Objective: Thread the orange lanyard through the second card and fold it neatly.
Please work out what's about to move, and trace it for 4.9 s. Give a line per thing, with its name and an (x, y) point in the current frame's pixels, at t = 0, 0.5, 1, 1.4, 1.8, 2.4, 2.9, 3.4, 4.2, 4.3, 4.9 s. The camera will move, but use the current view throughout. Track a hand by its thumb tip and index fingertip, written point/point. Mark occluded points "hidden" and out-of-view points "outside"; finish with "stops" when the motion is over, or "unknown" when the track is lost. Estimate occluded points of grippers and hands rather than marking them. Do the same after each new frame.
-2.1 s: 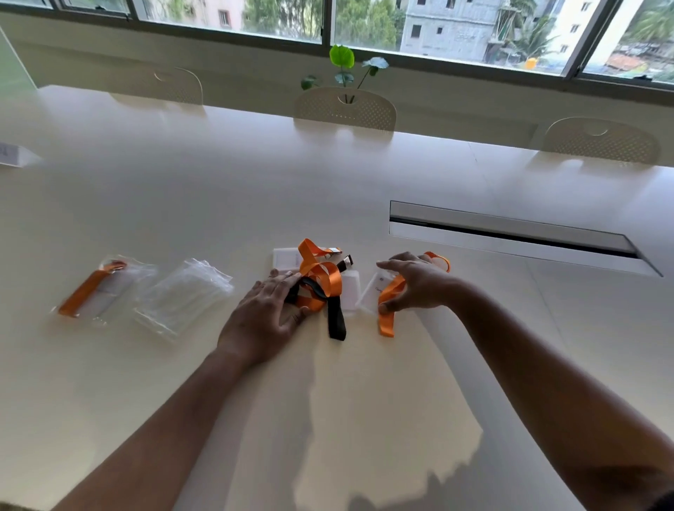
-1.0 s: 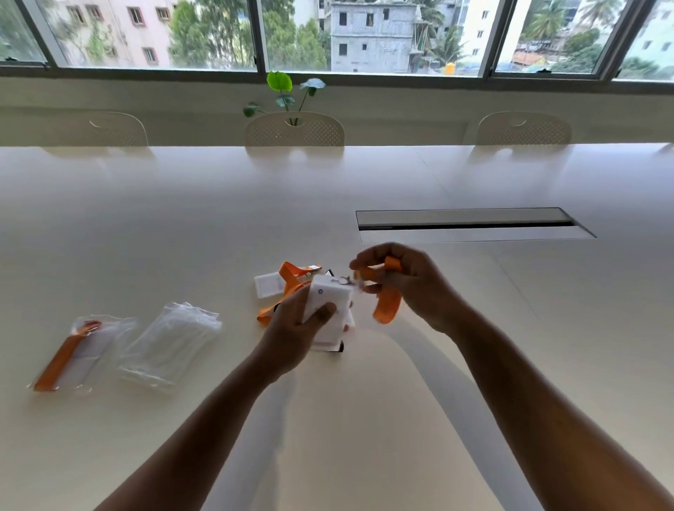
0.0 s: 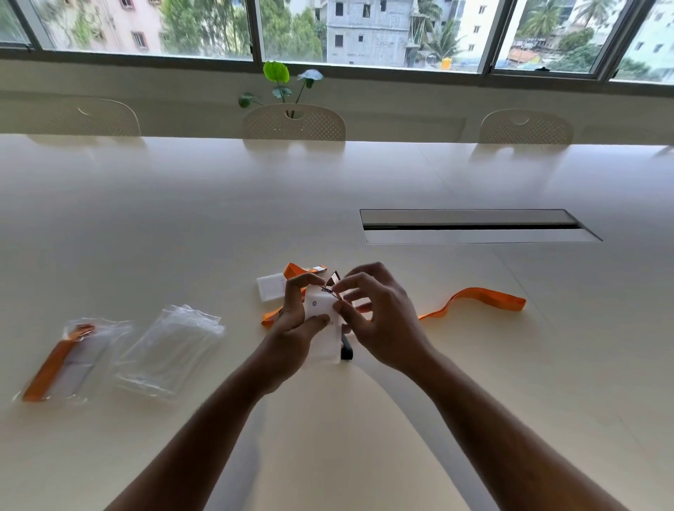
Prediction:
card holder with orange lanyard: (323, 321) (330, 302) (335, 315) (333, 304) (328, 303) (322, 295) (326, 300) (348, 288) (310, 290) (312, 294) (332, 304)
left hand: (324, 313)/(321, 282) (332, 302)/(330, 274) (330, 308)/(329, 278) (311, 277)/(331, 275) (292, 267)/(327, 274) (307, 278)/(295, 264) (310, 280)/(302, 278) (349, 300)/(362, 286) (283, 262)/(296, 240) (285, 265)/(303, 249) (324, 279)/(347, 276)
right hand: (335, 305)/(337, 288) (343, 298)/(330, 310) (330, 309)/(329, 307) (323, 327)/(336, 325) (333, 318)/(320, 347) (340, 325)/(323, 352) (343, 319)/(335, 342) (361, 285)/(346, 308) (329, 329)/(314, 352) (330, 330)/(317, 346) (350, 298)/(339, 321)

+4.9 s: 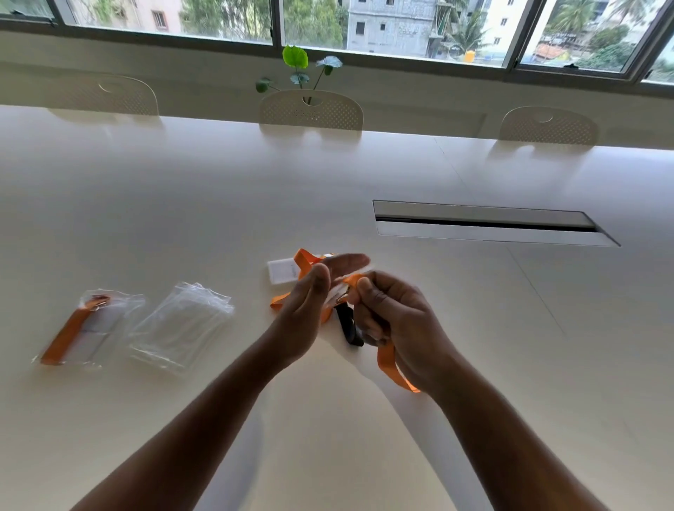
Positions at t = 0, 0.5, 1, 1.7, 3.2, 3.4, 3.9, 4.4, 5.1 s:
card holder with orange lanyard: (342, 289) (328, 278) (334, 287) (360, 285) (331, 292) (335, 288) (369, 303) (406, 355) (415, 357)
left hand: (337, 263)/(359, 263) (293, 245)/(336, 244) (327, 260)/(323, 245) (351, 271)/(348, 255) (333, 271)/(318, 254) (336, 274)/(321, 257) (355, 292)/(348, 282) (400, 358)/(406, 332) (404, 358)/(408, 323)
right hand: (361, 284)/(349, 306) (343, 302)/(329, 335) (347, 301)/(337, 344) (368, 291)/(352, 312) (376, 313)/(368, 309) (355, 324)/(339, 312) (393, 304)/(402, 283) (420, 347)/(422, 338) (412, 333)/(424, 337)

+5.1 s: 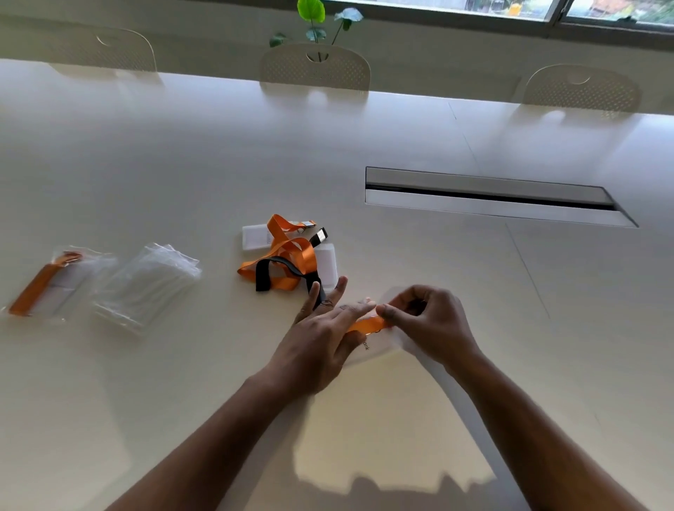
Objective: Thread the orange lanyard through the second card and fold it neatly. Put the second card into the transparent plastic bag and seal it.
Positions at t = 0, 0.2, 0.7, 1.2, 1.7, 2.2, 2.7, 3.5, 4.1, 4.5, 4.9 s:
card holder with orange lanyard: (374, 332) (356, 337) stops
transparent zip bag: (146, 287) (146, 287) (146, 287) (146, 287) (141, 281) (122, 267) (238, 277) (279, 293) (260, 277) (271, 288) (263, 295)
left hand: (364, 332)/(372, 296) (341, 319)/(347, 283) (149, 297)/(140, 266) (148, 300)/(143, 262) (136, 299)/(141, 261) (138, 260)/(138, 261) (248, 272)/(243, 290) (269, 300)/(243, 319) (259, 276)/(237, 292) (214, 271)/(224, 280) (240, 280)/(216, 232)
right hand: (376, 308)/(390, 312) (370, 284)/(381, 296) (190, 273)/(202, 277) (170, 275)/(182, 256) (173, 262)/(180, 259) (186, 272)/(192, 263) (249, 300)/(254, 290) (310, 287)/(313, 284) (262, 315)/(275, 255) (261, 313)/(282, 268) (253, 331)/(273, 266)

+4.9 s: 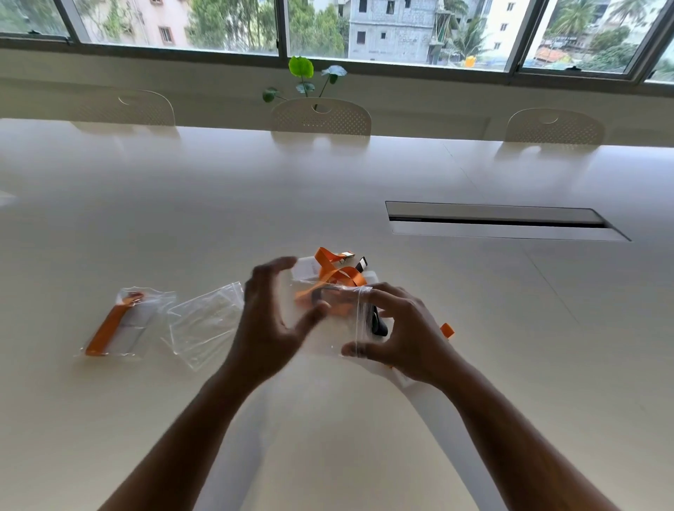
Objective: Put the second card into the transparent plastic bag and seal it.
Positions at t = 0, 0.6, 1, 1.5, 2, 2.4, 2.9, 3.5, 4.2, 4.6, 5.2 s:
card holder with orange lanyard: (447, 333) (447, 333) (447, 333) (442, 345) (452, 344) (453, 345) (447, 338) (383, 348) (332, 347) (320, 340) (327, 340)
transparent zip bag: (329, 319) (323, 350) (290, 360) (290, 360) (290, 360) (290, 360) (290, 360) (314, 362) (329, 346) (327, 342) (340, 350)
left hand: (325, 303)/(298, 263) (351, 378)/(344, 312) (391, 372)/(370, 301) (447, 367)/(429, 325) (450, 365)/(439, 322) (447, 367)/(435, 328) (434, 363)/(430, 320) (338, 399)/(334, 304) (350, 364)/(326, 291) (300, 331)/(309, 324) (322, 337)/(335, 322)
right hand: (340, 349)/(346, 290) (369, 337)/(370, 316) (450, 313)/(447, 309) (447, 321)/(449, 325) (453, 319)/(457, 331) (452, 322)/(448, 330) (454, 323)/(439, 321) (413, 337)/(418, 317) (368, 342)/(386, 325) (363, 338)/(375, 320) (369, 338)/(367, 325)

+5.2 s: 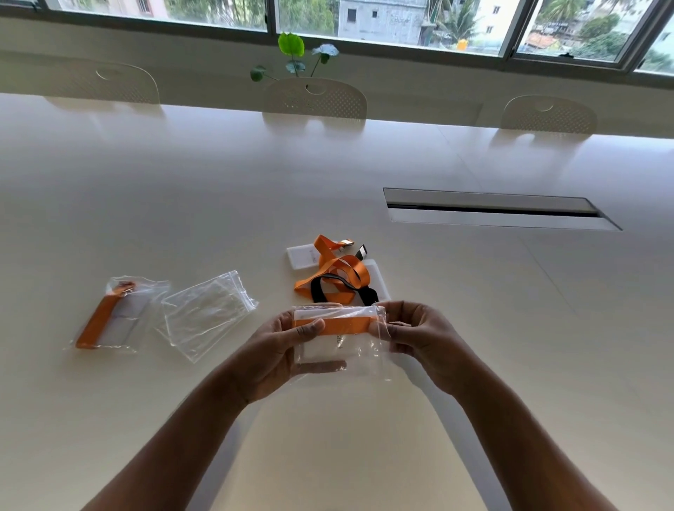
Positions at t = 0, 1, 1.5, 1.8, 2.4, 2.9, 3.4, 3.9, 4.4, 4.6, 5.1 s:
card holder with orange lanyard: (337, 332) (335, 371) (337, 366) (327, 363) (327, 363) (327, 365) (318, 367) (252, 351) (148, 310) (126, 314) (102, 306)
transparent zip bag: (341, 339) (346, 378) (345, 372) (336, 365) (334, 363) (335, 365) (327, 365) (264, 349) (165, 308) (139, 313) (113, 307)
bagged card with orange lanyard: (118, 314) (118, 314) (118, 314) (118, 314) (118, 314) (118, 314) (118, 314) (118, 314) (118, 314) (101, 307) (73, 286)
left hand: (329, 328)/(339, 312) (366, 336)/(362, 331) (352, 318)/(348, 318) (330, 316)/(329, 315) (323, 320)/(327, 315) (323, 320)/(327, 316) (319, 352)/(316, 325) (251, 333)/(251, 311) (92, 289)/(84, 279) (107, 304)/(95, 278) (102, 312)/(106, 278)
right hand: (376, 328)/(371, 315) (368, 342)/(368, 335) (395, 308)/(391, 316) (382, 329)/(374, 330) (368, 322)/(363, 328) (359, 321)/(358, 329) (346, 321)/(346, 327) (270, 347)/(293, 294) (172, 307)/(174, 292) (143, 310)/(147, 296) (143, 288)/(144, 285)

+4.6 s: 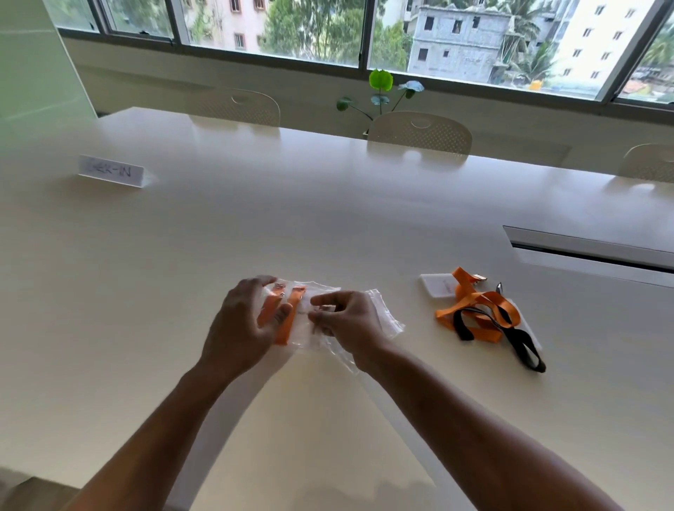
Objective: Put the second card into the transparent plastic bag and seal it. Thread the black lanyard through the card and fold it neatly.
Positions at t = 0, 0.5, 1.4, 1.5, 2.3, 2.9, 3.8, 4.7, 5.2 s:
card holder with orange lanyard: (297, 316) (270, 305) (268, 300) stops
transparent zip bag: (305, 317) (278, 307) (276, 301) stops
card holder with black lanyard: (523, 328) (523, 328) (523, 328) (523, 328) (544, 328) (588, 353) (569, 346) (568, 348) (509, 283)
bagged card with orange lanyard: (272, 306) (246, 282) (245, 293) stops
left hand: (285, 304)/(274, 279) (271, 310)/(274, 280) (411, 323)/(402, 294) (438, 325)/(427, 294) (513, 350)/(486, 317) (514, 354)/(491, 315) (556, 308)/(556, 304) (553, 303)/(549, 305) (464, 245)/(463, 246)
right hand: (310, 315)/(313, 303) (308, 294)/(308, 291) (442, 314)/(441, 309) (485, 309)/(484, 299) (551, 334)/(539, 314) (562, 359)/(587, 349) (598, 324)/(608, 299) (588, 324)/(569, 334) outside/(671, 308)

